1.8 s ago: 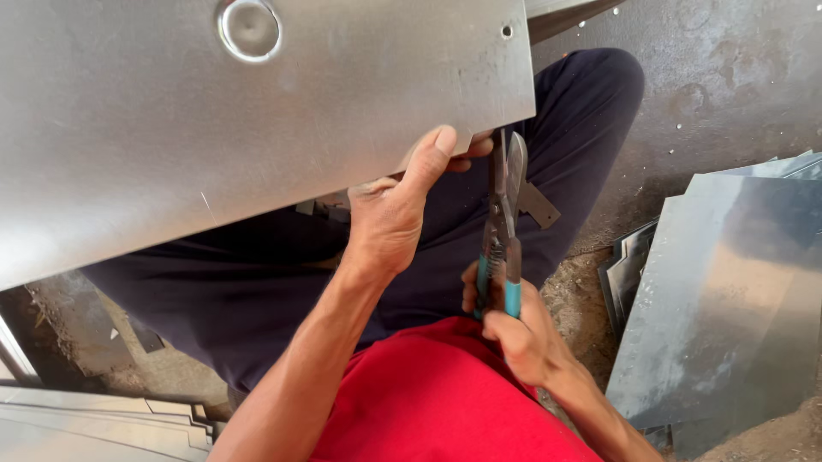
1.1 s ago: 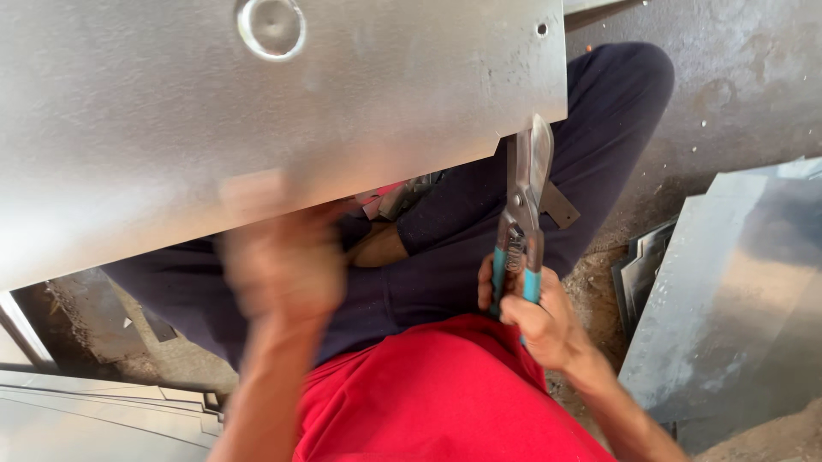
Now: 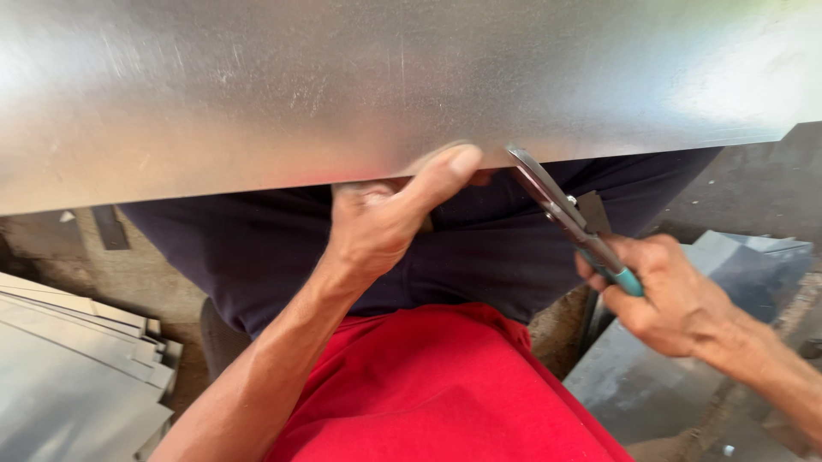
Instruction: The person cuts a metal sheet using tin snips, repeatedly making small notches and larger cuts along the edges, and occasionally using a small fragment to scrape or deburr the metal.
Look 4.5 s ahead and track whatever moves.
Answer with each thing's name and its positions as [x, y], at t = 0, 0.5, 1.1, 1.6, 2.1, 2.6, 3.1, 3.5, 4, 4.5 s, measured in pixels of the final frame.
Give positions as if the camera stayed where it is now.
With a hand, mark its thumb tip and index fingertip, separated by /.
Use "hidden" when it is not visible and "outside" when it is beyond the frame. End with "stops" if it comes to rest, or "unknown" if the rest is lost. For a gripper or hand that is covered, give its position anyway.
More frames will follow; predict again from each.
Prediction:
tin snips with teal handles: [574, 223] [532, 233] [603, 233] [609, 234] [596, 266] [352, 309] [343, 304] [495, 272] [536, 219] [504, 320]
large metal sheet with round dimple: [385, 87] [322, 84] [316, 61] [335, 48] [268, 55] [174, 192] [166, 235] [246, 171] [228, 156] [158, 120]
left hand: [461, 165]/[470, 152] [528, 154]/[531, 126] [584, 122]/[568, 114] [517, 241]/[505, 147] outside/[11, 229] [233, 244]/[252, 222] [241, 260]/[265, 230] [463, 211]/[464, 180] [435, 171]/[444, 151] [451, 143]/[449, 133]
right hand: [607, 291]/[597, 280] [464, 319]/[450, 294] [594, 285]/[591, 270] [571, 287]/[559, 275] [565, 295]/[549, 283] [478, 330]/[446, 297] [501, 261]/[488, 249] [489, 347]/[470, 318] [562, 263]/[568, 252] [550, 360]/[555, 340]

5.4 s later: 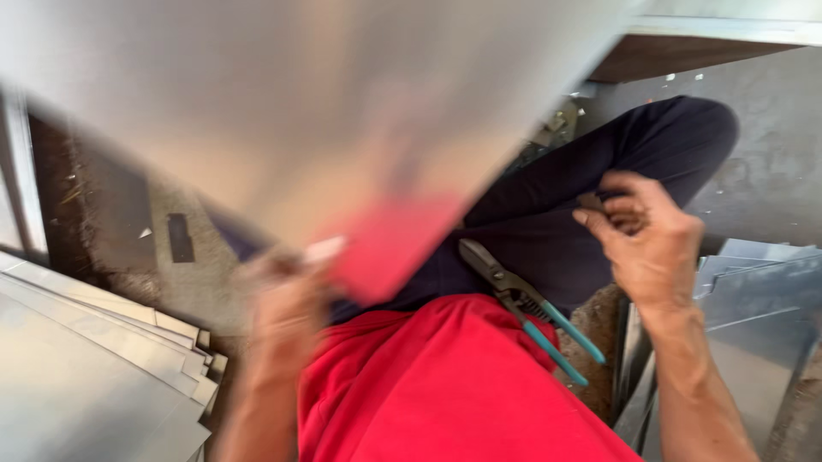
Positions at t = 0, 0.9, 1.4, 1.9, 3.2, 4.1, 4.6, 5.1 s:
tin snips with teal handles: [520, 302] [520, 302] [520, 302] [520, 302] [595, 267] [555, 312] [426, 234] [416, 232]
large metal sheet with round dimple: [334, 109] [360, 76] [357, 82] [359, 75] [508, 86] [482, 83] [360, 81] [340, 94]
small dark notched metal fragment: [591, 203] [606, 172] [618, 148] hidden hidden hidden [506, 213] [506, 213]
left hand: [301, 261]/[290, 261] [444, 196]/[440, 196] [448, 199]/[450, 220] [454, 193]/[450, 222] [602, 184]/[596, 187] [483, 153]/[469, 131] [347, 204]/[357, 199] [339, 214]/[352, 214]
right hand: [573, 211]/[597, 186] [563, 200]/[543, 197] [615, 164]/[597, 138] [540, 251]/[527, 226] [573, 347]/[542, 311] [563, 358]/[556, 356] [505, 298]/[466, 265] [486, 277]/[477, 271]

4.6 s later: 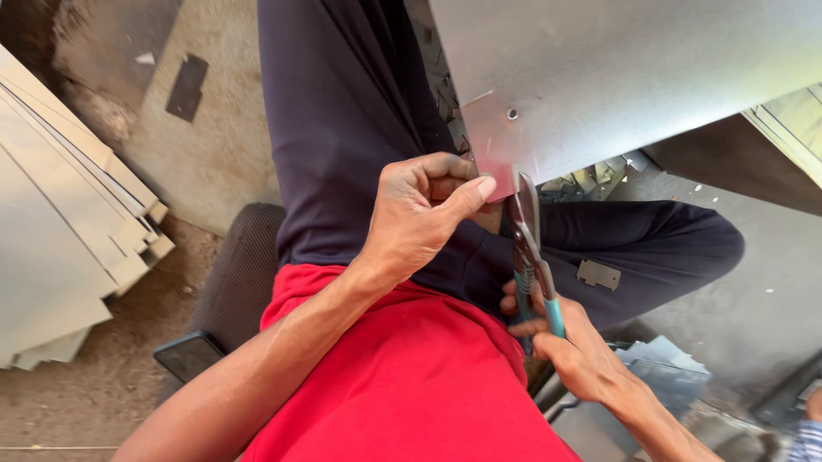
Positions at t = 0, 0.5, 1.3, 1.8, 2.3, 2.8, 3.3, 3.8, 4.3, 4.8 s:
tin snips with teal handles: [530, 254] [525, 248] [523, 240] [582, 366] [574, 270] [563, 172] [621, 246] [652, 310] [641, 301] [637, 291]
large metal sheet with round dimple: [610, 71] [578, 69] [565, 64] [614, 60] [581, 43] [552, 36] [649, 47] [734, 143] [700, 150] [664, 122]
left hand: [488, 182]/[493, 180] [473, 188]/[479, 192] [495, 236]/[484, 236] [463, 166]/[459, 147] [465, 155]/[473, 147] [451, 144]/[460, 105] [565, 123]/[564, 129] [735, 264]/[725, 258] [712, 262]/[703, 250] [677, 246]/[668, 235]
right hand: [546, 346]/[510, 288] [536, 316]/[524, 302] [536, 308]/[527, 294] [552, 370]/[548, 357] [593, 325]/[565, 293] [607, 228]/[579, 207] [623, 320]/[589, 286] [600, 359]/[592, 303] [587, 331]/[581, 312] [574, 320]/[570, 309]

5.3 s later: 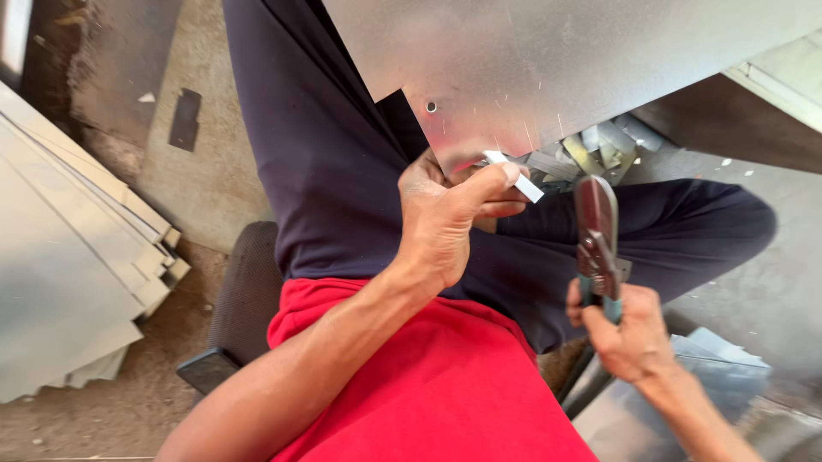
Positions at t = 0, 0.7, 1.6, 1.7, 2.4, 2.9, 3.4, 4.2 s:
tin snips with teal handles: [597, 254] [530, 170] [538, 149] [527, 155] [499, 190] [499, 172] [497, 215] [469, 223]
large metal sheet with round dimple: [539, 62] [458, 78] [457, 88] [458, 88] [452, 97] [465, 102] [467, 105] [490, 93]
left hand: [512, 167]/[499, 148] [462, 146]/[474, 129] [468, 145]/[477, 129] [469, 145]/[475, 129] [481, 150]/[483, 139] [457, 148]/[460, 141] [470, 152]/[471, 153] [438, 158]/[438, 143]
right hand: [588, 310]/[575, 302] [634, 257]/[598, 226] [636, 231]/[626, 220] [603, 258]/[581, 232] [511, 278]/[501, 268] [604, 256]/[583, 233] [527, 311]/[509, 271] [508, 302]/[491, 271]

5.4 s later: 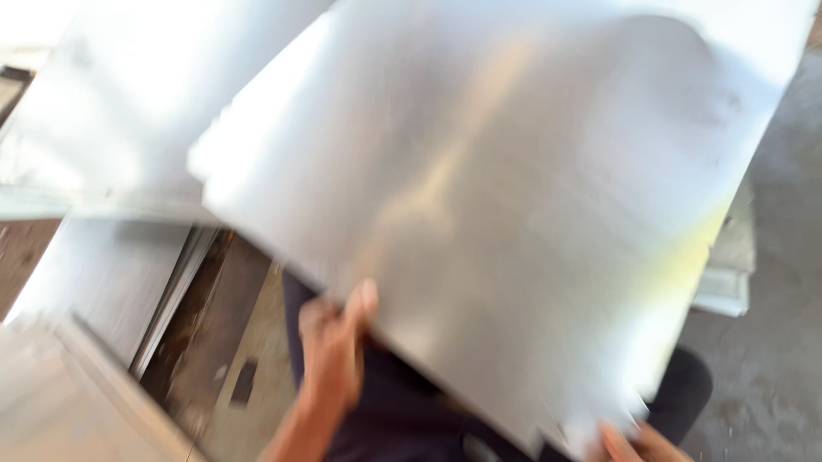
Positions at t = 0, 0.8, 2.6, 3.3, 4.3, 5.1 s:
large metal sheet with round dimple: [501, 205] outside hidden hidden hidden hidden
large metal sheet with square corners: [122, 109] [122, 109] [122, 109] [480, 186] [474, 246] [480, 254]
left hand: [371, 294]/[372, 310] [593, 75]/[580, 111] [663, 433]/[657, 390] [530, 280]/[608, 255] [546, 339]/[638, 311] [547, 355]/[642, 317]
right hand: [624, 401]/[616, 402] [756, 367]/[777, 352] outside [602, 384]/[608, 363] [724, 381]/[732, 380] [646, 364]/[656, 363]

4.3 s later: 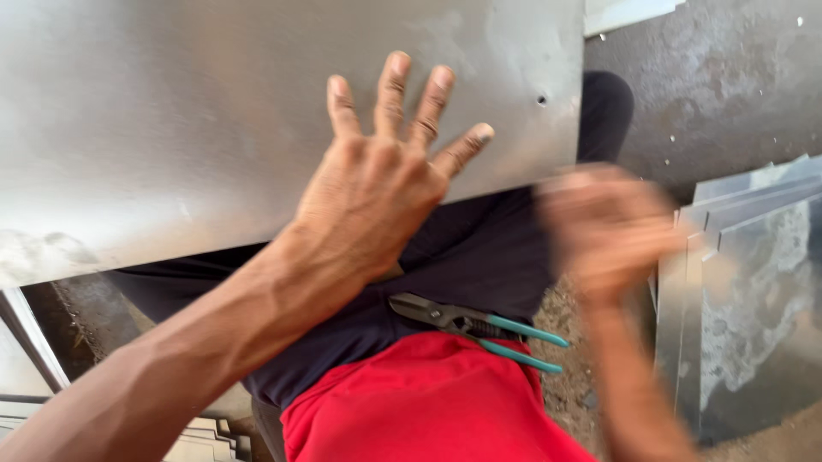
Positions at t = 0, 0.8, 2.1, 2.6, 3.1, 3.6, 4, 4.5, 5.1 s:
tin snips with teal handles: [473, 326] [473, 326] [574, 312] [448, 288] [453, 264] [507, 260] [497, 261] [503, 254] [497, 238]
large metal sheet with square corners: [276, 122] [304, 133] [252, 284] [151, 426] [224, 328] [287, 209] [308, 202] [290, 199] [274, 206]
left hand: [388, 226]/[480, 125] [399, 245]/[488, 132] [265, 353]/[253, 329] [278, 402]/[300, 379] [222, 391]/[242, 356] [427, 205]/[441, 191] [416, 204]/[431, 189] [420, 216]/[428, 206] [419, 227]/[426, 223]
right hand: [611, 169]/[623, 159] [506, 207]/[519, 195] [589, 356]/[580, 342] [493, 357]/[454, 325] [491, 316]/[486, 308] [496, 353]/[463, 304] [478, 345]/[450, 289] [475, 323]/[455, 300] [462, 307]/[458, 295]

